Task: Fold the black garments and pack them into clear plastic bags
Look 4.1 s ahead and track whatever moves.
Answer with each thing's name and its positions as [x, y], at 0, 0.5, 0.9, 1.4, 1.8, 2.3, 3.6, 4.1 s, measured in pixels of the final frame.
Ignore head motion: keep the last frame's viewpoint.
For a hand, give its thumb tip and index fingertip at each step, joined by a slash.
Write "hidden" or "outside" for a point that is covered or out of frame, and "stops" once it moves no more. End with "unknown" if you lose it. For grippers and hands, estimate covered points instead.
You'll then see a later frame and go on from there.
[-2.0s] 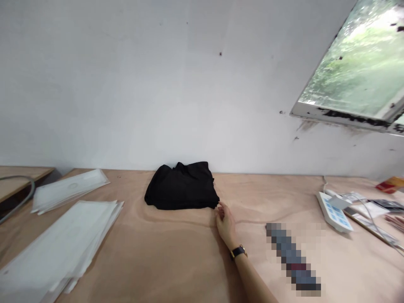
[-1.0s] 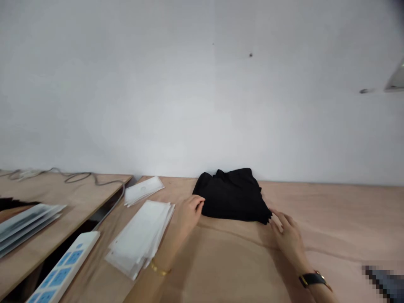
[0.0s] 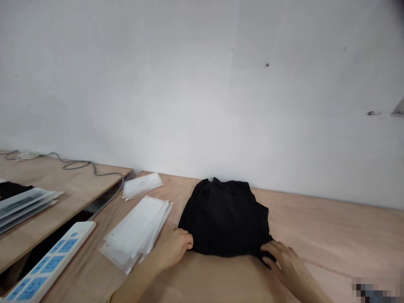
black garment: [224, 223] [230, 207] [239, 209] [235, 206] [240, 202] [243, 190] [228, 197] [231, 198]
left hand: [190, 243]/[192, 251] [205, 177]/[208, 180] [203, 163]/[209, 160] [200, 185]/[208, 184] [215, 210]/[217, 199] [200, 164]/[202, 163] [204, 208]/[207, 197] [195, 203]/[200, 208]
right hand: [266, 256]/[258, 250] [255, 222]/[258, 222] [282, 189]/[281, 188] [271, 211]/[264, 210] [272, 186]/[267, 188] [292, 186]/[290, 184] [254, 212]/[251, 208] [274, 216]/[271, 219]

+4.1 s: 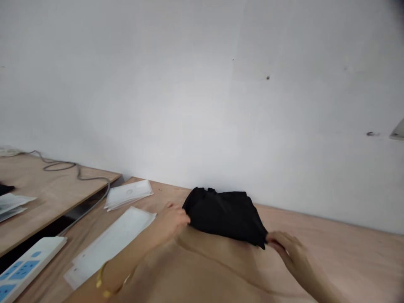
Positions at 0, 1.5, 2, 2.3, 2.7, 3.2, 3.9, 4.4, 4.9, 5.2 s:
black garment: [225, 217] outside [223, 299] [220, 295] [220, 296] [226, 295] [227, 277] [230, 282] [238, 281] [244, 283]
left hand: [184, 222]/[189, 229] outside/[202, 277] outside/[207, 258] [206, 280]/[205, 244] [209, 256]/[211, 245] [185, 273]/[189, 278] [171, 258]/[170, 257] [186, 254]/[186, 249] [210, 248]/[210, 249] [214, 243]/[215, 250]
right hand: [272, 243]/[268, 245] outside/[256, 274] [250, 295]/[247, 259] [245, 276]/[243, 257] [251, 261]/[243, 257] outside/[273, 302] [274, 265]/[276, 266] outside/[199, 267] [244, 269]/[247, 258] outside/[218, 284]

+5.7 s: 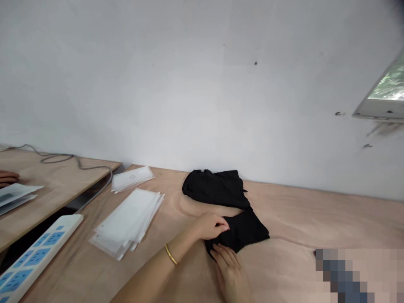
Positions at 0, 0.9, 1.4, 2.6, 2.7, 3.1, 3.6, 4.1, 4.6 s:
black garment: [237, 232] [215, 233] [215, 227] [214, 244] [217, 247] [213, 242] [200, 241] [195, 239] [195, 238]
clear plastic bag with logo: [126, 221] [126, 221] [126, 221] [184, 233] [184, 230] [183, 238] [194, 239] stops
left hand: [226, 228]/[230, 232] [206, 218]/[201, 212] [207, 205]/[204, 208] [198, 233]/[200, 237] [195, 229]/[196, 232] [200, 233]/[202, 239] [206, 232]/[207, 240] [202, 283]/[198, 264] [197, 266]/[197, 278]
right hand: [220, 266]/[209, 252] [226, 214]/[225, 212] [235, 215]/[221, 219] [216, 235]/[213, 228] [216, 241]/[214, 232] [213, 231]/[212, 222] [205, 226]/[204, 228] [218, 238]/[218, 247] [202, 269]/[205, 280]

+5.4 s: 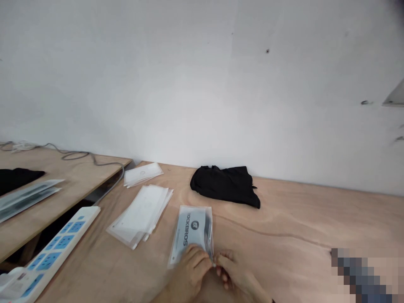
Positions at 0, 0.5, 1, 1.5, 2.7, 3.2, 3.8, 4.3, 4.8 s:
black garment: [196, 236] [196, 233] [208, 245] [209, 229] hidden [284, 202] stops
black garment: [225, 185] [225, 185] [225, 185] [225, 185] [225, 185] [227, 184] [217, 243] [216, 241] [218, 244]
clear plastic bag with logo: [193, 236] [194, 233] [206, 246] [209, 229] hidden [285, 202] stops
left hand: [205, 263]/[213, 271] [212, 259]/[217, 268] [217, 291]/[218, 294] [216, 239]/[210, 211] [197, 190]/[204, 185] [191, 185]/[200, 185] [202, 257]/[206, 231] [207, 203]/[207, 201] [194, 214]/[207, 215]
right hand: [212, 256]/[216, 267] [216, 253]/[218, 267] [229, 229]/[231, 241] [208, 232]/[207, 214] unknown

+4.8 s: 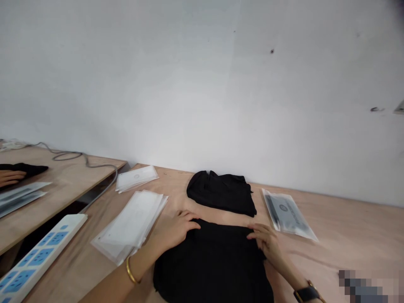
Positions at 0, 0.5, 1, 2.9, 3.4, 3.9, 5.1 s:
black garment: [215, 261] [214, 260] [221, 234] [222, 246] [225, 249] [221, 254] [229, 247]
left hand: [189, 226]/[203, 228] [205, 227]/[210, 217] [206, 209]/[207, 205] unknown
right hand: [256, 234]/[247, 236] [243, 234]/[239, 222] [254, 215]/[252, 213] [231, 252]/[222, 250] [238, 271]/[249, 247] unknown

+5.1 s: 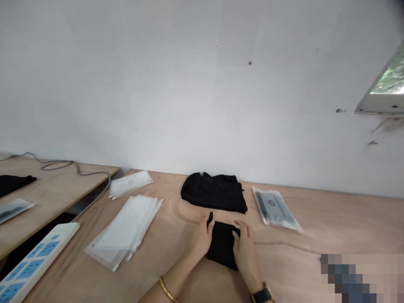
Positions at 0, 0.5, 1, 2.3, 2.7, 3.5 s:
black garment: [223, 244] [222, 239] [219, 249] [218, 245] [198, 249] [200, 255]
clear plastic bag with logo: [124, 230] [124, 230] [124, 230] [186, 244] [192, 247] [196, 256]
left hand: [213, 221]/[213, 220] [215, 220]/[210, 219] [210, 225]/[206, 221] [199, 249]/[202, 254] [210, 251]/[209, 256] [209, 296]/[198, 300]
right hand: [237, 230]/[234, 221] [218, 245]/[219, 224] unknown

